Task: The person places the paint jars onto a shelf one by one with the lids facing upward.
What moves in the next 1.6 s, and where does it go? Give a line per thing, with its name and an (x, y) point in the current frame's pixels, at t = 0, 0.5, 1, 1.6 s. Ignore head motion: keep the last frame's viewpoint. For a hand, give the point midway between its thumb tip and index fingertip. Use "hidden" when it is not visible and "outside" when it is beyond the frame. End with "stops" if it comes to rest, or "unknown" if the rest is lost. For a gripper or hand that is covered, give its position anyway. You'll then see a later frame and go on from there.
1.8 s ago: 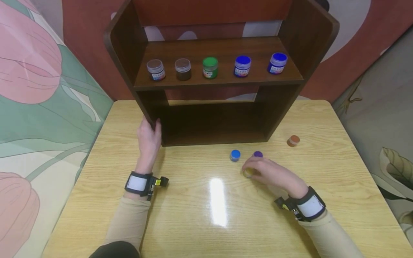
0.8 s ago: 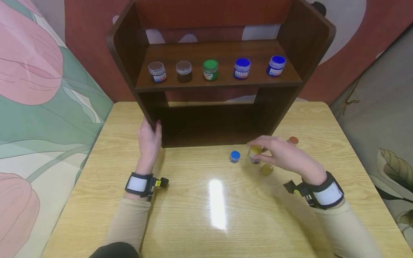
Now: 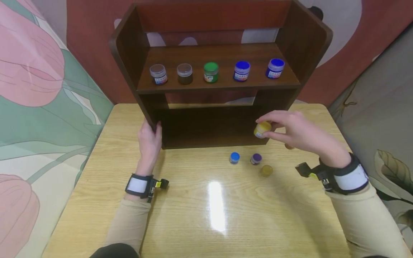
yellow paint jar: (263, 130) (272, 108) (276, 86) hidden
right hand: (263, 131) (274, 108) (278, 85) unknown

